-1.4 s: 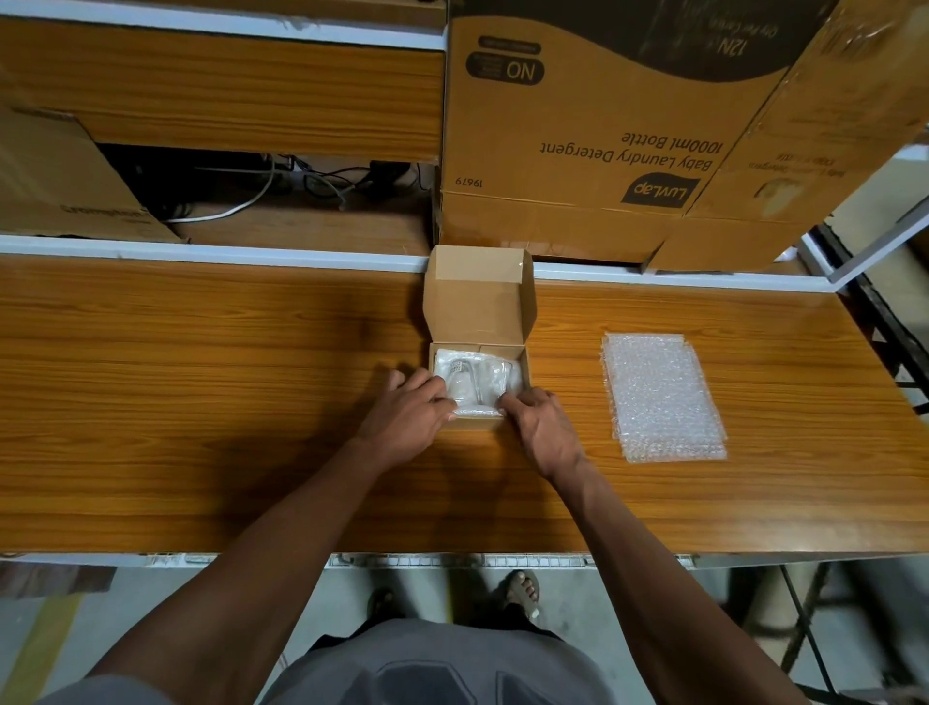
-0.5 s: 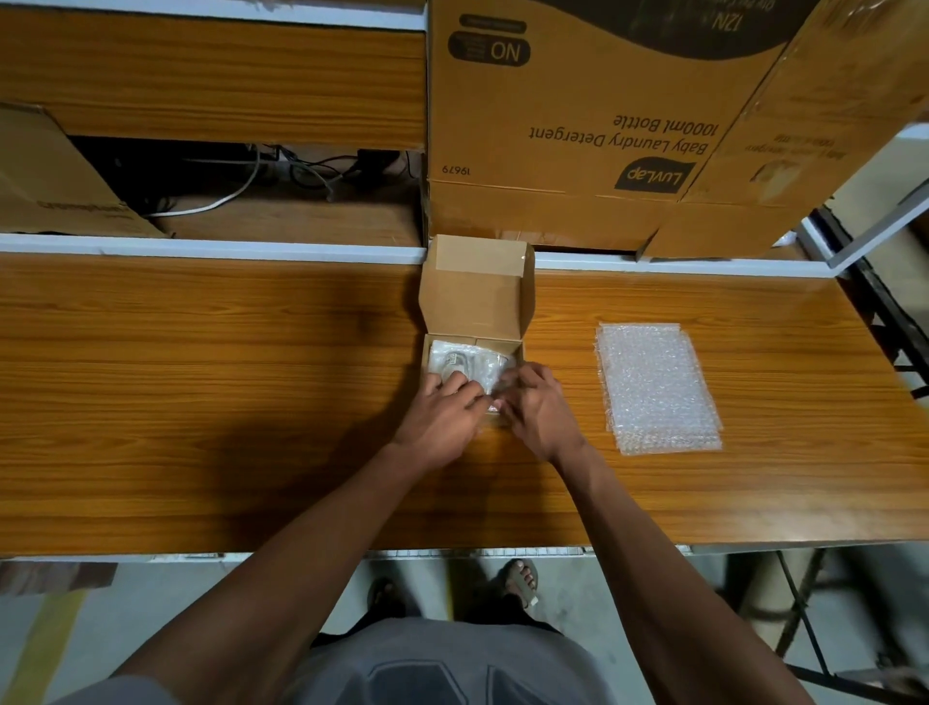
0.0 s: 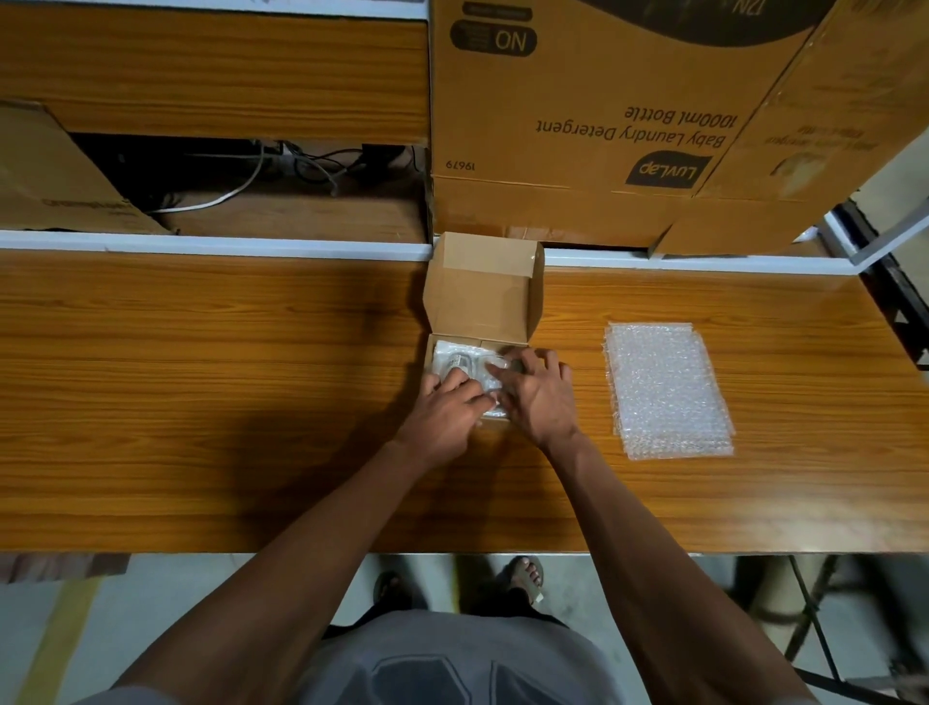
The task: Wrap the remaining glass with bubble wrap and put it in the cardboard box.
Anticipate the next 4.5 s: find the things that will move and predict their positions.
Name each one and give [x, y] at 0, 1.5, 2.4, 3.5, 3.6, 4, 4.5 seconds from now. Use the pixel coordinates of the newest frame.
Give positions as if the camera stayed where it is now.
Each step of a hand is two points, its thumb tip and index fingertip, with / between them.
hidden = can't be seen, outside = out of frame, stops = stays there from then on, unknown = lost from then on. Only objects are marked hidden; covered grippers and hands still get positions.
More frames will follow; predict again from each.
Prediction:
left hand: [470, 425]/[487, 400] [481, 424]/[497, 403] [482, 423]/[498, 395] [491, 424]/[497, 403] [494, 422]/[496, 407] [462, 425]/[478, 405] [440, 423]/[451, 408]
right hand: [499, 392]/[491, 367] [498, 387]/[494, 361] [499, 386]/[494, 360] [500, 385]/[494, 357] [500, 384]/[493, 356] [503, 389]/[500, 370] [501, 422]/[506, 415]

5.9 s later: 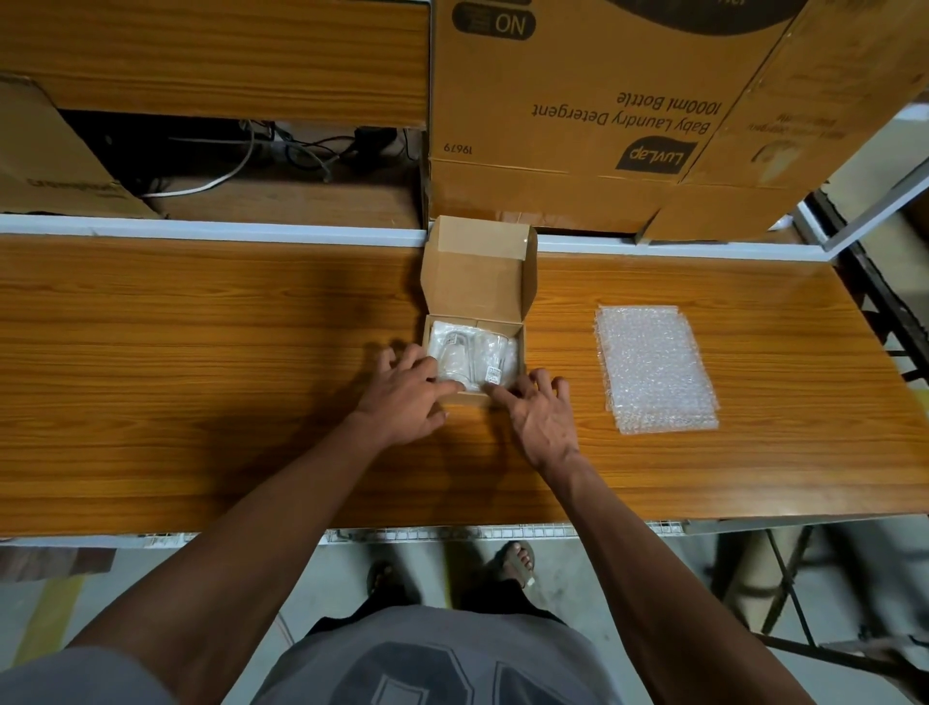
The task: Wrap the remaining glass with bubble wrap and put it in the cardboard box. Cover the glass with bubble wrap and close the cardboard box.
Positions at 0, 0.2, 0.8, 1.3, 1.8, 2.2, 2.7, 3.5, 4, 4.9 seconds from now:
bubble wrap sheet: [655, 368] [655, 368] [655, 368] [655, 368] [658, 367] [670, 364] [670, 350] [608, 350] [596, 336] [473, 354]
left hand: [450, 411]/[457, 381] [449, 408]/[457, 380] [501, 384]/[488, 376] [609, 383]/[617, 357] [628, 361]/[630, 352] [652, 341]/[653, 286] [656, 304]/[631, 281] [572, 322]/[545, 300] [567, 310]/[534, 283] [434, 334]/[417, 310]
right hand: [513, 408]/[487, 374] [517, 406]/[493, 375] [539, 383]/[542, 377] [664, 381]/[674, 364] [680, 370]/[701, 364] [687, 364]/[699, 355] [714, 330]/[719, 333] [650, 326]/[645, 339] [652, 311]/[646, 318] [526, 353]/[532, 338]

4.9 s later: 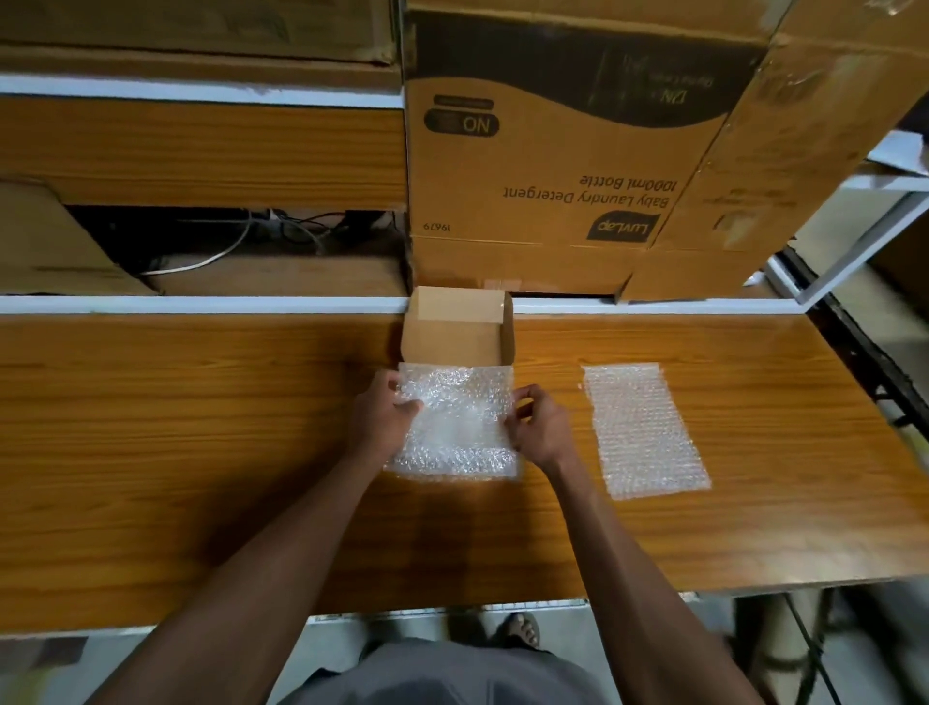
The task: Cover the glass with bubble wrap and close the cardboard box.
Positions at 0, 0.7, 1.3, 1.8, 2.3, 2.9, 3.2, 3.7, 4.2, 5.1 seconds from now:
left hand: [417, 401]/[400, 378] [443, 410]/[436, 383] [441, 416]/[429, 389] [442, 421]/[425, 397] [438, 422]/[421, 397] [441, 419]/[422, 393] [439, 422]/[421, 396] [439, 423]/[428, 394] [445, 420]/[444, 388] [443, 417]/[421, 392]
right hand: [510, 418]/[515, 403] [459, 412]/[463, 388] [459, 417]/[473, 390] [457, 418]/[480, 402] [456, 422]/[477, 395] [460, 420]/[482, 395] [447, 414]/[457, 374] [452, 418]/[464, 376] stops

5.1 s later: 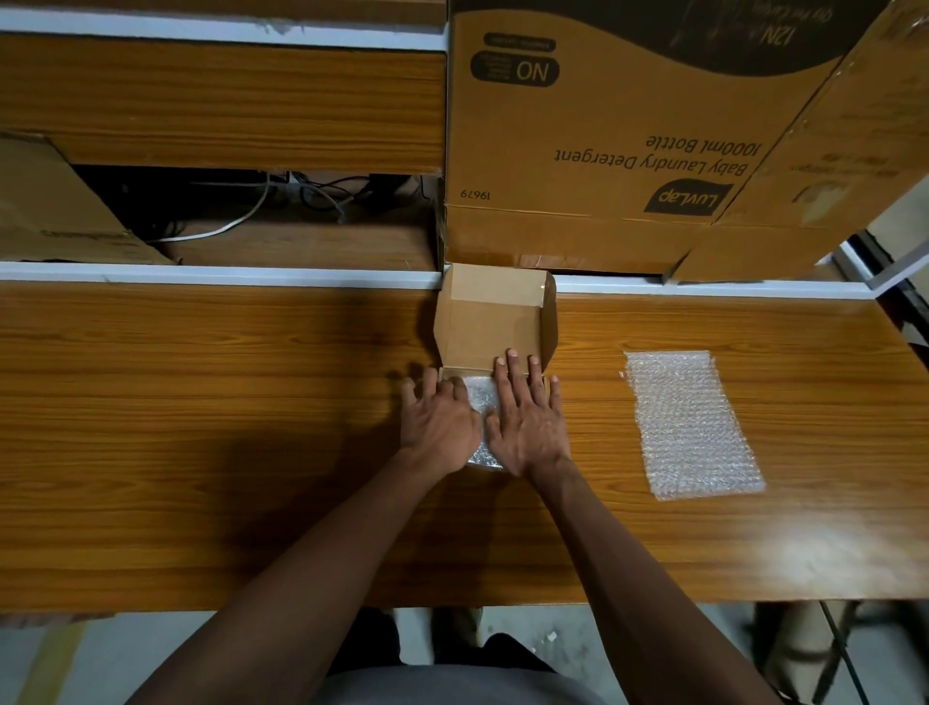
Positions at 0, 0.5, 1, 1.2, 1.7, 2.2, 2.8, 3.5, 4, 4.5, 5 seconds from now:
left hand: [477, 407]/[453, 377] [478, 408]/[456, 383] [458, 436]/[445, 424] [454, 454]/[450, 435] [459, 468]/[453, 447] [457, 469]/[450, 446] [457, 467]/[449, 445] [488, 468]/[475, 450] [496, 470]/[484, 449] [494, 413]/[493, 372] [491, 414]/[492, 372]
right hand: [490, 407]/[507, 360] [491, 406]/[507, 360] [492, 400]/[506, 354] [491, 399]/[505, 355] [488, 398]/[504, 355] [488, 397]/[504, 355] [486, 398]/[504, 354] [488, 398]/[504, 355] [492, 397]/[504, 355] [503, 400]/[512, 356] [505, 464]/[511, 452]

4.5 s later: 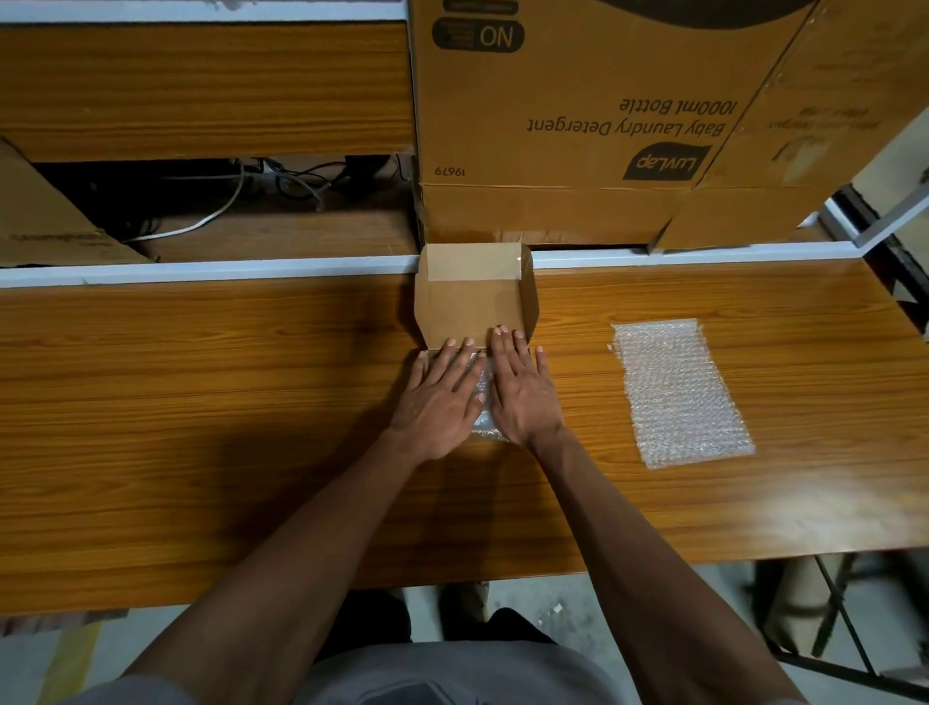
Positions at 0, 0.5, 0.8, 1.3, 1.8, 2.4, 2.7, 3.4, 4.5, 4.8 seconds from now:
right hand: [490, 379]/[497, 335] [494, 442]/[500, 430] [493, 442]/[499, 424] [503, 444]/[521, 428] [491, 443]/[528, 434] [500, 403]/[518, 385] [498, 398]/[525, 379] [499, 379]/[523, 359] [515, 438]/[532, 433] [497, 440]/[526, 429]

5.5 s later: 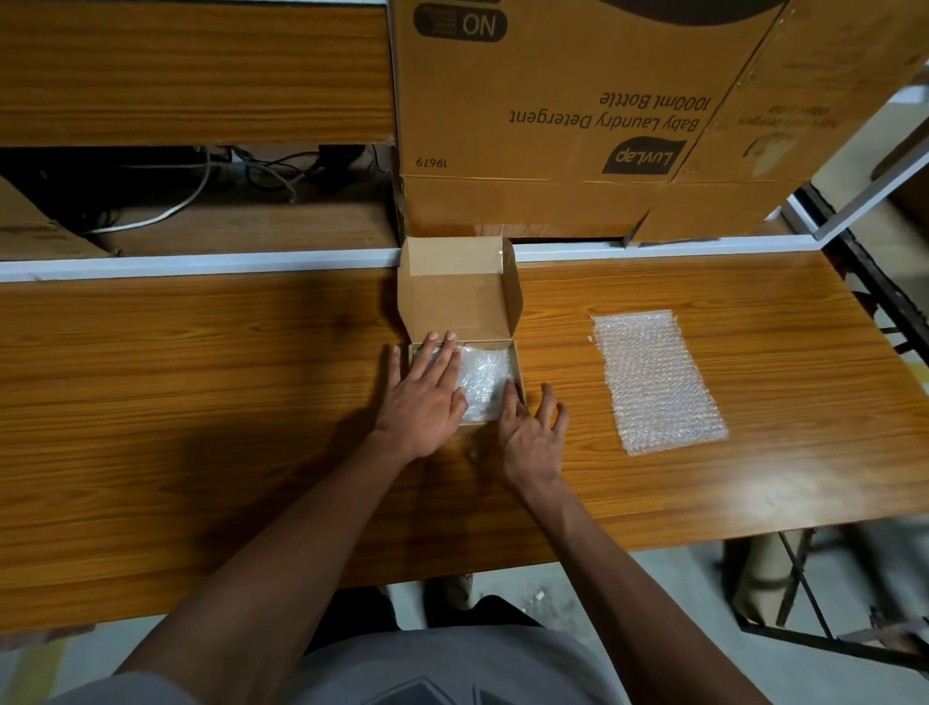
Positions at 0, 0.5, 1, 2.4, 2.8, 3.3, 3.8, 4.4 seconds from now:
left hand: [464, 387]/[457, 346] [462, 389]/[455, 347] [462, 389]/[456, 346] [452, 394]/[428, 364] [445, 407]/[429, 385] [430, 427]/[424, 419] [437, 427]/[427, 417] [441, 425]/[430, 419]
right hand: [473, 447]/[516, 376] [482, 447]/[489, 418] [495, 436]/[501, 420] [472, 384]/[476, 355] [475, 383]/[479, 355] [474, 381]/[478, 354] [474, 383]/[479, 354] [469, 383]/[474, 346]

